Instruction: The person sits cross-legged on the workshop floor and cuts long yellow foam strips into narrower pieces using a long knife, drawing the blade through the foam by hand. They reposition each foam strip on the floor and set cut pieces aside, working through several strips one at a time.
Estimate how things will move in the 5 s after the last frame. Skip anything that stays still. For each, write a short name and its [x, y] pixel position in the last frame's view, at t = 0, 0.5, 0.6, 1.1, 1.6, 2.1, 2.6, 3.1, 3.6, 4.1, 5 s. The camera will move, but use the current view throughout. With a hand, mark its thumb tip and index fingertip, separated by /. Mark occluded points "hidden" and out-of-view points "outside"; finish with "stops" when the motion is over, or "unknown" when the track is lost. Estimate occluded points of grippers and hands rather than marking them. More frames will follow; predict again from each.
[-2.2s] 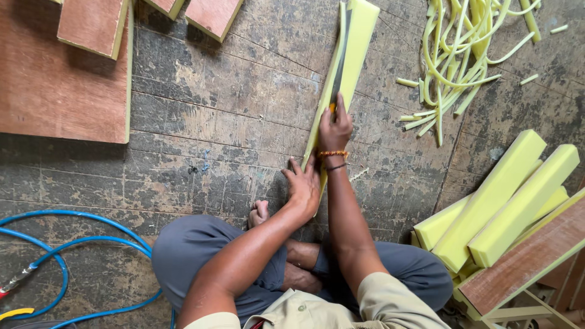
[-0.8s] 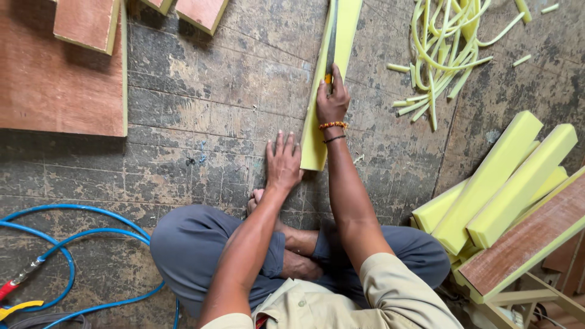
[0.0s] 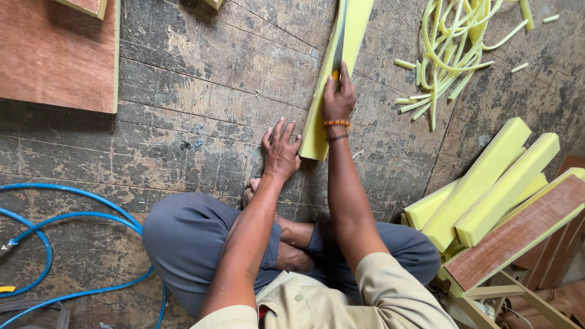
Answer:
long knife with orange handle: [339, 44] [332, 69] [334, 57] [328, 78] [322, 109] [316, 127] [316, 128] [312, 153] [308, 172] [292, 187] [220, 98]
yellow foam-covered wooden slat: [340, 55] [340, 55] [340, 55] [340, 55] [340, 55] [340, 55] [335, 89] [332, 96] [330, 100] [324, 96] [274, 46]
left hand: [294, 158]/[300, 143] [296, 157]/[302, 142] [296, 157]/[303, 142] [298, 156]/[304, 141] [298, 153]/[304, 142] [296, 154]/[301, 143] [344, 151]/[343, 146] [345, 149]/[340, 134] [344, 153]/[342, 147] [330, 151]/[329, 147] [274, 97]/[261, 73]
right hand: [330, 73]/[344, 55] [323, 105]/[336, 87] [327, 89]/[339, 72] [321, 105]/[334, 87] [308, 148]/[323, 132] [304, 168]/[319, 152] [307, 159]/[323, 147] [300, 185]/[312, 174] [293, 231]/[300, 221] [301, 246]/[306, 227] [264, 154]/[264, 145]

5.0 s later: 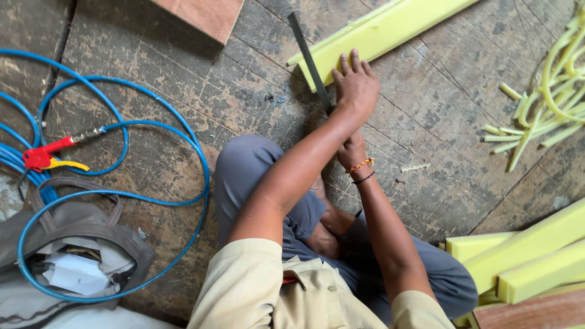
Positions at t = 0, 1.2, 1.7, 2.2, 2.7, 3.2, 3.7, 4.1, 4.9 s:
long knife with orange handle: [311, 66] [318, 108] [340, 149] [309, 131] [430, 69] [426, 86] [520, 98] [441, 106] [447, 117]
yellow foam-covered wooden slat: [388, 29] [388, 23] [402, 23] [408, 34] outside outside outside outside outside
long thin foam offcut: [352, 29] [352, 29] [352, 29] [359, 26] outside outside hidden hidden outside
short foam offcut: hidden [299, 98] [299, 98] [299, 98] [299, 98] [448, 47] [518, 78] stops
left hand: [365, 82]/[361, 53] [367, 79]/[363, 56] [339, 69]/[349, 28] [367, 72]/[362, 4] [321, 58]/outside [309, 53]/outside [325, 57]/outside [349, 78]/[344, 20] [357, 155]/[370, 116]
right hand: [330, 134]/[334, 125] [345, 162]/[343, 152] [354, 171]/[357, 165] [342, 147]/[341, 141] [411, 102]/[411, 104] [394, 127]/[400, 123] [490, 105]/[496, 111] [399, 136]/[410, 138] outside/[542, 319]

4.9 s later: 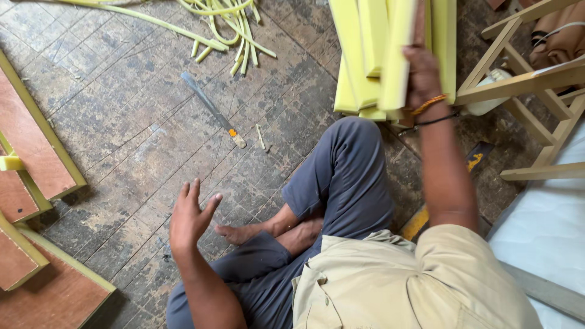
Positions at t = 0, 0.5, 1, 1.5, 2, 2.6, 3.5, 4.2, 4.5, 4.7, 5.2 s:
long knife with orange handle: [212, 110] [212, 110] [212, 110] [210, 104] [211, 104] [219, 104] [151, 108] [106, 95] [107, 93] [115, 100] [114, 101]
yellow foam-covered wooden slat: [402, 41] [440, 30] hidden hidden hidden hidden hidden hidden hidden hidden hidden
yellow foam-covered wooden slat: [32, 133] [32, 133] [32, 133] [21, 154] [69, 120] [146, 129] [164, 134] [183, 137] [183, 136] [178, 131] [176, 123]
left hand: [221, 195]/[195, 177] [217, 198]/[193, 184] [161, 178]/[141, 178] [88, 168]/[33, 174] [110, 159]/[130, 148] [203, 188]/[222, 177] [258, 193]/[247, 184] [272, 185]/[263, 180] [272, 182]/[261, 177] [277, 182]/[263, 177] [279, 181]/[264, 173]
right hand: [405, 51]/[400, 49] [438, 51]/[456, 44] [289, 119]/[288, 105] [234, 135]/[244, 125] [231, 129]/[235, 125] [244, 136]/[246, 135] [190, 144]/[191, 132] [113, 103]/[97, 85] [119, 103]/[106, 87] [144, 120]/[132, 103] [149, 121]/[136, 104]

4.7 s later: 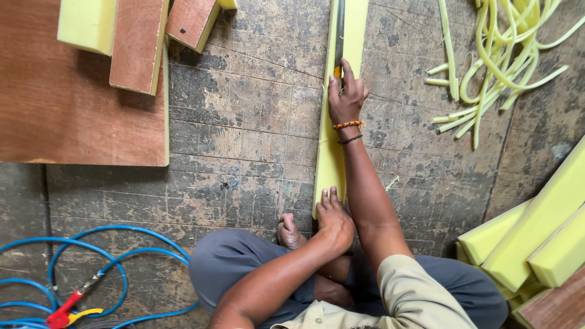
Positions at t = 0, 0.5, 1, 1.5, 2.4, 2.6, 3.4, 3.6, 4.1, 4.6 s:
long knife with orange handle: [340, 37] [339, 37] [338, 42] [336, 57] [337, 65] [336, 70] [334, 72] [334, 93] [334, 91] [334, 88]
yellow foam-covered wooden slat: [336, 105] [343, 98] [341, 99] [339, 105] [345, 88] [347, 87] [347, 75] [348, 76] [346, 87] [346, 87]
left hand: [340, 216]/[335, 198] [343, 217]/[339, 196] [346, 215]/[342, 193] [345, 219]/[342, 198] [340, 201]/[336, 184] [338, 204]/[336, 184] [337, 188]/[336, 167] [340, 194]/[338, 172] [317, 172]/[318, 164] [319, 170]/[321, 164]
right hand: [332, 72]/[343, 51] [333, 77]/[344, 55] [334, 84]/[342, 64] [333, 97]/[340, 78] [333, 103]/[341, 84] [332, 108]/[342, 89] [331, 109]/[341, 90] [330, 129]/[340, 110] [329, 128]/[340, 108] [330, 120]/[341, 102]

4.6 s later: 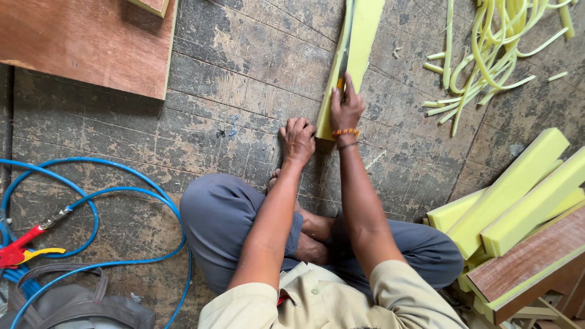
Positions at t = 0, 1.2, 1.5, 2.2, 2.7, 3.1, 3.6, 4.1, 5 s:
long knife with orange handle: [345, 50] [335, 92] [333, 103] [322, 148] [325, 184] [364, 175] [356, 166] [335, 186] [325, 162]
yellow foam-covered wooden slat: [355, 53] [352, 68] [351, 71] [348, 76] [347, 78] [347, 78] [347, 78] [347, 78] [364, 62]
long thin foam offcut: hidden [322, 77] [322, 77] [322, 77] [322, 77] [319, 72] [414, 102] [487, 125] [487, 125]
left hand: [312, 135]/[315, 129] [360, 124]/[357, 106] [361, 125]/[358, 110] [361, 128]/[359, 117] [338, 102]/[336, 95] [303, 129]/[302, 131] [357, 35]/[362, 26] [371, 107]/[378, 86] [301, 99]/[311, 72]
right hand: [334, 84]/[347, 67] [323, 126]/[339, 111] [314, 155]/[327, 140] [304, 220]/[311, 204] [327, 234]/[338, 216] [345, 218]/[362, 203] [337, 217]/[352, 202] [326, 212]/[336, 201] [321, 213]/[327, 206]

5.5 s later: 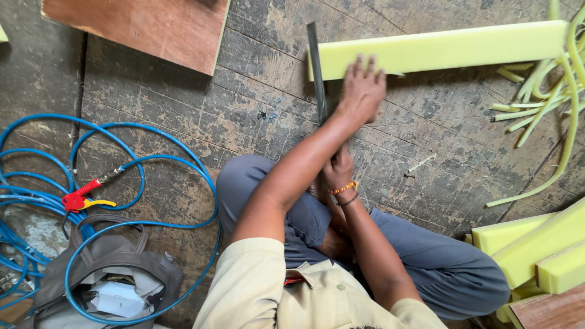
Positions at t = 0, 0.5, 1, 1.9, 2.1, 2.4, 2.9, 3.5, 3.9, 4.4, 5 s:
long knife with orange handle: [317, 78] [344, 63] [346, 57] [343, 108] [337, 125] [352, 157] [370, 161] [360, 162] [352, 156] [480, 158] [476, 118]
yellow foam-covered wooden slat: [437, 48] [455, 53] [453, 54] [455, 53] [451, 53] [460, 51] [447, 54] [448, 51] [441, 42] [395, 18] [368, 68]
short foam offcut: hidden hidden hidden [339, 93] [339, 93] [339, 93] [339, 93] [339, 93] [339, 93] [461, 89] [481, 100]
left hand: [387, 87]/[379, 57] [386, 106]/[396, 78] [383, 109]/[396, 80] [380, 105]/[397, 79] [376, 99]/[397, 79] [362, 69]/[359, 58] [321, 94]/[318, 87] [346, 92]/[354, 43] [336, 69]/[355, 24] [292, 75]/[294, 8] [350, 100]/[328, 80]
right hand: [324, 152]/[331, 138] [338, 120]/[353, 100] [340, 103]/[355, 85] [350, 174]/[356, 157] [354, 188]/[361, 171] [368, 201]/[373, 190] [375, 207]/[382, 197] [363, 207]/[368, 198] [365, 199]/[368, 190] [452, 195]/[461, 191] [436, 156]/[437, 156]

